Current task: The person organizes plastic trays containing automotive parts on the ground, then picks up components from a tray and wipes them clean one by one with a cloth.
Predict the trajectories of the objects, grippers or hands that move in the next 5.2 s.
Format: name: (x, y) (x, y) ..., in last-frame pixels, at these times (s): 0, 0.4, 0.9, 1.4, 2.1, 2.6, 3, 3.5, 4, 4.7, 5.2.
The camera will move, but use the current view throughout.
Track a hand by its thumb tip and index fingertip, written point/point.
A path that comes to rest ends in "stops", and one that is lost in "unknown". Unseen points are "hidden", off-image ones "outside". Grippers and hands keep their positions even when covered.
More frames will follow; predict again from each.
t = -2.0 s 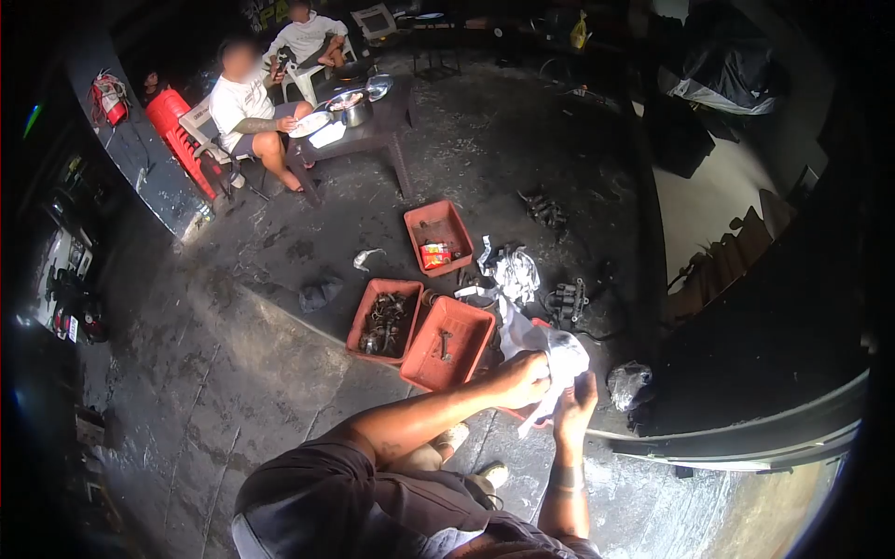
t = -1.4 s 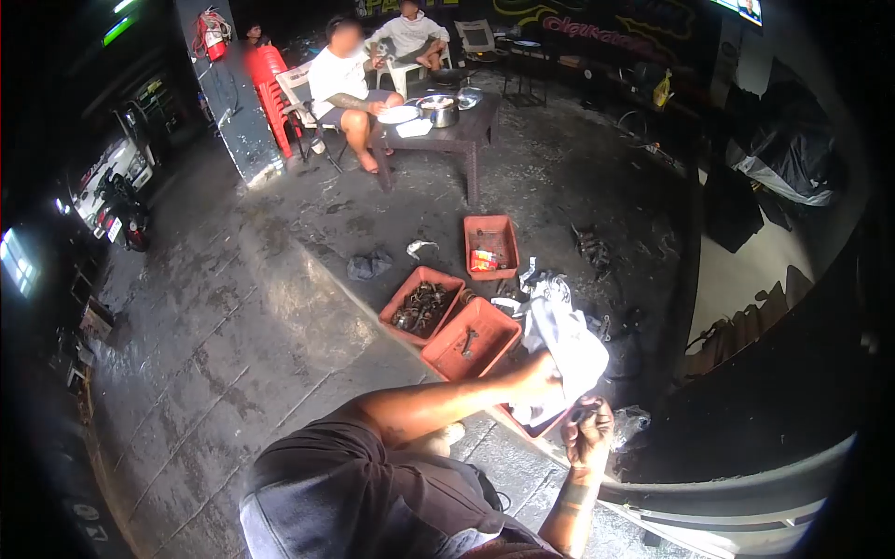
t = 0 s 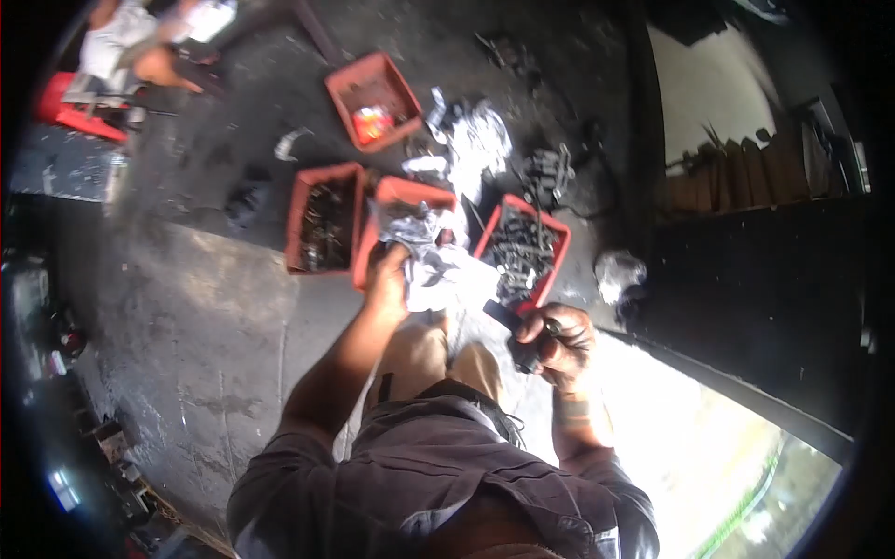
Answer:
white cloth rag: (441, 277) (447, 299) (474, 358) (449, 300) (448, 318) (525, 291) (558, 291) (600, 318) (676, 307) (688, 289) (673, 325)
black angled engine sensor: (523, 335) (450, 286) (403, 227) (428, 216) stops
black sensor with plug socket: hidden hidden hidden hidden (534, 260) (564, 275) (589, 280) (634, 291) (653, 298) (681, 307) (671, 323)
left hand: (420, 243)/(438, 232) (472, 351)/(480, 342) (476, 391)/(474, 374) (453, 302)/(433, 291) (453, 325)/(451, 315) (540, 293)/(539, 282) (563, 298)/(564, 288) (607, 317)/(610, 301) (668, 339)/(672, 323) (671, 322)/(688, 296) (671, 322)/(702, 301)
right hand: (542, 363)/(527, 321) (467, 243)/(439, 235) (402, 248)/(417, 212) (497, 258)/(508, 241) (525, 256)/(528, 253) (544, 267)/(555, 259) (580, 277)/(580, 266) (623, 296)/(624, 272) (665, 333)/(683, 298) (661, 314)/(686, 290) (666, 320)/(665, 310)

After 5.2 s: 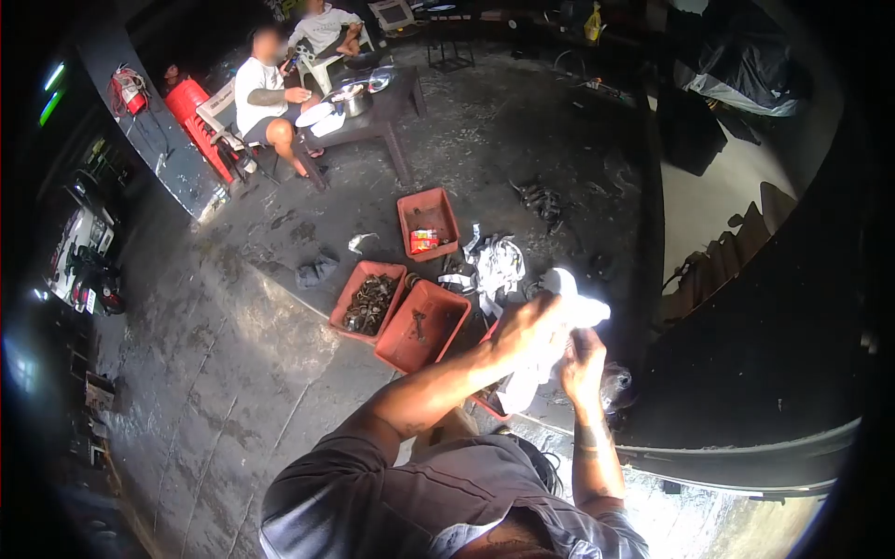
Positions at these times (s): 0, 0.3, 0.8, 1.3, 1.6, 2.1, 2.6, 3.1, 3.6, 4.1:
white cloth rag: (557, 321) (556, 304) (538, 325) (549, 316) (533, 323) (484, 330) (407, 457) (418, 411) (406, 404) (359, 436)
black sensor with plug socket: (575, 340) (574, 335) (569, 343) (569, 347) (561, 360) (538, 308) (456, 294) (416, 312) (442, 319) (422, 318)
left hand: (558, 322)/(575, 298) (554, 288)/(563, 281) (565, 317)/(541, 318) (556, 340)/(557, 323) (526, 335)/(539, 314) (468, 303)/(474, 298) (428, 418)/(429, 412) (416, 440)/(412, 437) (398, 420)/(390, 424) (373, 410)/(374, 413)
right hand: (567, 335)/(567, 328) (569, 332)/(573, 326) (565, 352)/(566, 331) (558, 356)/(560, 342) (550, 356)/(552, 338) (521, 310)/(512, 312) (461, 259)/(427, 278) (404, 284)/(400, 288) (438, 312)/(454, 305) (491, 370)/(502, 358)

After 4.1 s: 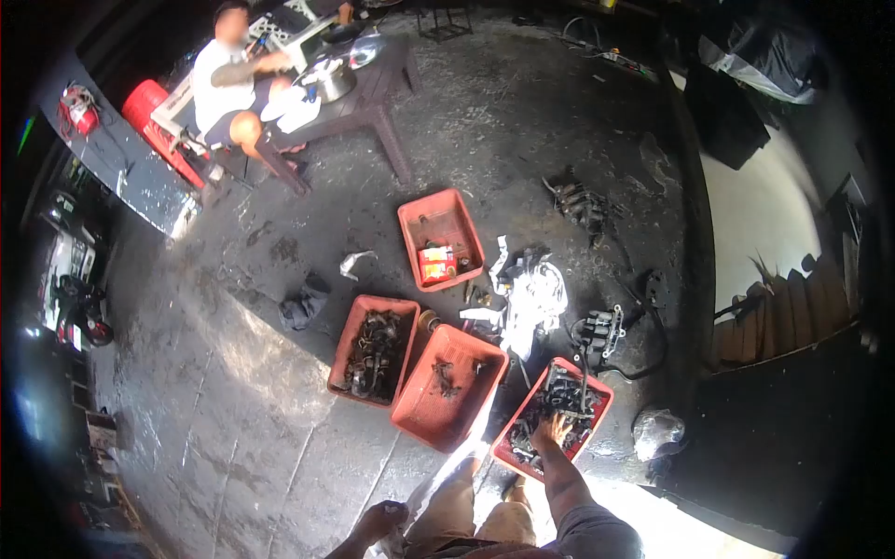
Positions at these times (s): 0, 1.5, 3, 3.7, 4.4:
white cloth rag: (392, 539) (621, 463) (661, 452) (651, 497) (653, 519)
cylindrical metal valve: hidden (661, 451) (695, 460) (715, 476) (705, 493)
left hand: (404, 510)/(404, 508) (626, 447)/(626, 442) (653, 461)/(663, 444) (659, 481)/(668, 453) (656, 515)/(672, 505)
right hand: (532, 430)/(544, 413) (662, 448)/(652, 453) (680, 458)/(685, 457) (690, 481)/(699, 470) (686, 493)/(695, 488)

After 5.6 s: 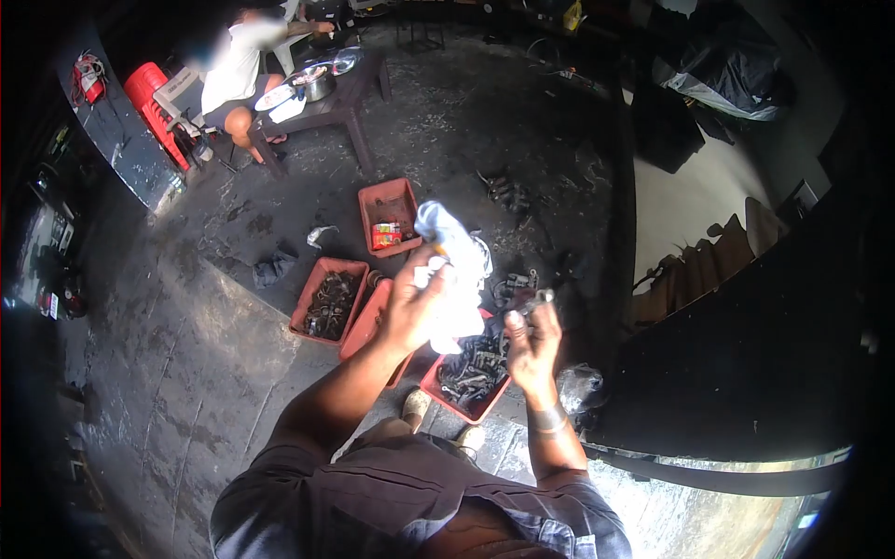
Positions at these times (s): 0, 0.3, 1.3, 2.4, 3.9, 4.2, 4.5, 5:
white cloth rag: (453, 279) (498, 300) (451, 290) (376, 395) (441, 202) (443, 222) (476, 186) (483, 208)
cylindrical metal valve: (530, 300) (500, 335) (464, 317) (408, 316) hidden hidden hidden hidden
metal pipe with eyelet end: hidden hidden hidden hidden hidden (497, 378) (518, 360) (541, 349)
left hand: (444, 270)/(460, 258) (499, 314)/(498, 282) (444, 280)/(455, 274) (368, 409)/(369, 417) (445, 188)/(435, 174) (454, 202)/(449, 188) (484, 124)/(475, 115) (488, 170)/(486, 159)
right hand: (510, 310)/(511, 304) (480, 333)/(478, 314) (449, 323)/(449, 328) (397, 318)/(399, 311) (488, 386)/(490, 382) (498, 372)/(500, 368) (517, 354)/(511, 356) (521, 349)/(518, 348)

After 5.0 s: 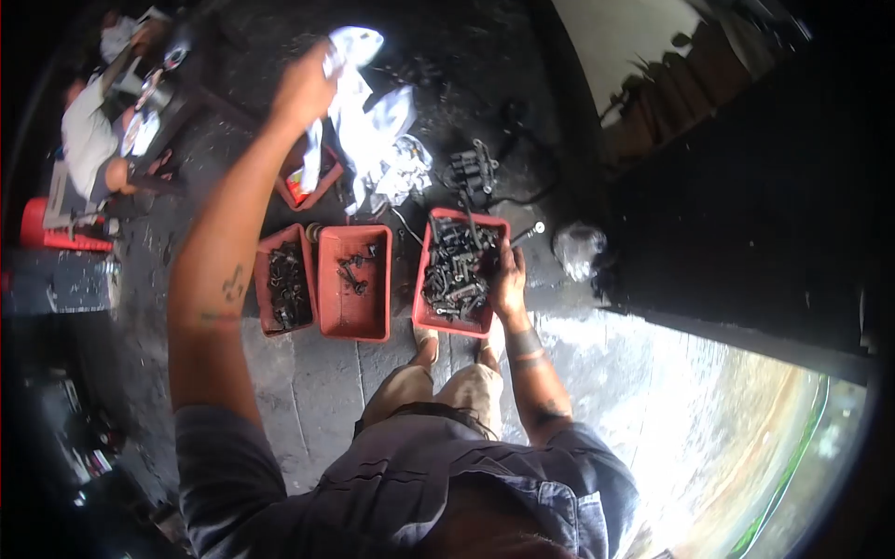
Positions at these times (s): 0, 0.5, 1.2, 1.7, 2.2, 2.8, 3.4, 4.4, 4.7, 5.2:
white cloth rag: (361, 112) (478, 217) (438, 195) (399, 230) (395, 230) (377, 248) (403, 223) (338, 201) (347, 263) (296, 244)
metal pipe with eyelet end: (522, 238) (514, 206) (502, 228) (475, 230) (445, 213) (444, 215) (426, 269) (399, 273) (402, 256) (426, 262)
left hand: (341, 63)/(334, 51) (458, 234)/(470, 209) (419, 204)/(434, 189) (397, 231)/(409, 207) (382, 211)/(382, 205) (381, 248)/(372, 234) (392, 236)/(400, 237) (329, 207)/(332, 194) (325, 247)/(329, 240) (299, 255)/(283, 219)
right hand: (497, 248)/(494, 245) (477, 214)/(465, 200) (446, 223)/(461, 200) (430, 231)/(441, 212) (393, 237)/(403, 194) (405, 234)/(418, 196) (403, 272)/(400, 265) (382, 291)/(392, 253) (409, 274)/(422, 245) (425, 282)/(414, 273)

